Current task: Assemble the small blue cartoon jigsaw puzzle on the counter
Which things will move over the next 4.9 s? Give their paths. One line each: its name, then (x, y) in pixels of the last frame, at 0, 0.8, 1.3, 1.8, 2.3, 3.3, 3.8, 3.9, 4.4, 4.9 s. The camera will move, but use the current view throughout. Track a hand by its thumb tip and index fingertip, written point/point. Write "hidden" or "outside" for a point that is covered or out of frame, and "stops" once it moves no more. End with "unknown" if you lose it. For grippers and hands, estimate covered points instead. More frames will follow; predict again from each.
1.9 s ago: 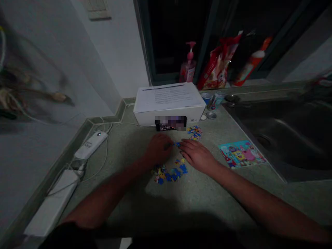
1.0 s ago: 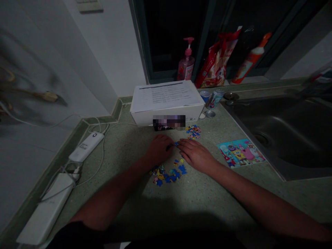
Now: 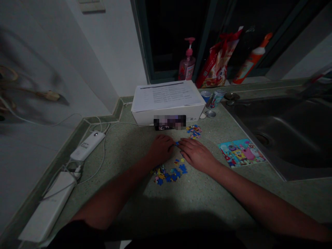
blue puzzle piece: hidden hidden hidden hidden (164, 152) (163, 151) (164, 150) (165, 150) (171, 150) (172, 155)
left hand: (172, 146)/(175, 145) (172, 147)/(175, 147) (172, 147)/(176, 147) (171, 147)/(175, 146) (165, 139)/(169, 136) (164, 154)/(165, 149) (164, 153)/(166, 149) (164, 153)/(166, 150) (166, 150)/(169, 148) (169, 155)/(171, 155)
right hand: (182, 151)/(175, 146) (182, 151)/(176, 146) (182, 151)/(176, 147) (182, 151)/(177, 146) (184, 148)/(179, 145) (184, 149)/(179, 146) (183, 149)/(179, 146) (183, 149)/(178, 146) (177, 154)/(173, 149) (176, 158)/(172, 154)

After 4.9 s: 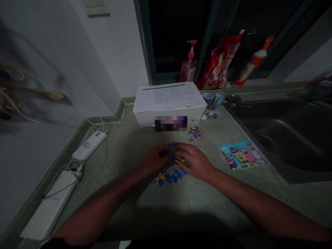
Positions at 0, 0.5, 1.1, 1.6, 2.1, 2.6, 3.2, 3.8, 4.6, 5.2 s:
blue puzzle piece: (173, 156) (176, 156) (176, 156) (176, 155) (175, 155) (171, 149) (172, 146) stops
left hand: (170, 155)/(172, 156) (171, 158)/(172, 153) (172, 159)/(175, 158) (172, 158)/(174, 157) (171, 159)/(175, 157) (167, 154)/(170, 152) (170, 148)/(172, 146) stops
right hand: (177, 159)/(173, 155) (179, 158)/(176, 153) (179, 157)/(176, 153) (178, 158)/(176, 153) (178, 158)/(175, 153) (183, 149)/(178, 146) (180, 152)/(174, 148) stops

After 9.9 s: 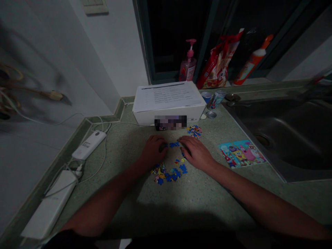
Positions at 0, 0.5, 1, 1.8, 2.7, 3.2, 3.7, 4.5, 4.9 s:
blue puzzle piece: hidden hidden hidden hidden (171, 166) (173, 166) (173, 164) (169, 159) (172, 148)
left hand: (165, 148)/(167, 144) (164, 148)/(166, 144) (162, 142)/(164, 140) (170, 181)/(170, 177) (170, 175)/(173, 169) (170, 171)/(172, 165) (171, 169)/(174, 163) (167, 162)/(170, 157) (169, 150)/(171, 146)
right hand: (183, 148)/(177, 142) (183, 148)/(177, 142) (183, 147)/(176, 141) (180, 155)/(172, 152) (174, 165)/(172, 165) (175, 168)/(174, 169) (176, 166)/(176, 169) (180, 149)/(177, 148) (179, 144)/(174, 140)

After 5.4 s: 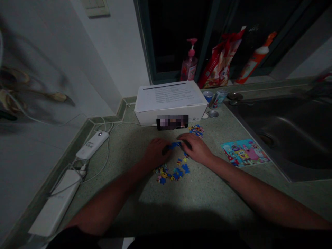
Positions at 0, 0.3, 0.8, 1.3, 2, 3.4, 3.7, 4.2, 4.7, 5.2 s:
left hand: (169, 150)/(171, 146) (170, 150)/(172, 147) (167, 149)/(169, 145) (169, 146)/(170, 143) (169, 147)/(170, 143) (169, 147)/(170, 145) (169, 147)/(170, 145) (166, 145)/(169, 143) (160, 146)/(163, 140) (161, 146)/(163, 142)

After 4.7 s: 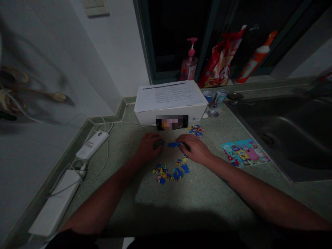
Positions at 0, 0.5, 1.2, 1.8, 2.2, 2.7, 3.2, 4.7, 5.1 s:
small blue puzzle piece: (162, 143) (163, 143) (167, 145) stops
left hand: (160, 146)/(163, 140) (161, 146)/(163, 142) (165, 148)/(166, 144) (166, 148)/(167, 144) (165, 148)/(166, 143) (165, 148)/(166, 144) (165, 148)/(167, 144) (165, 147)/(167, 144) (160, 140)/(161, 140)

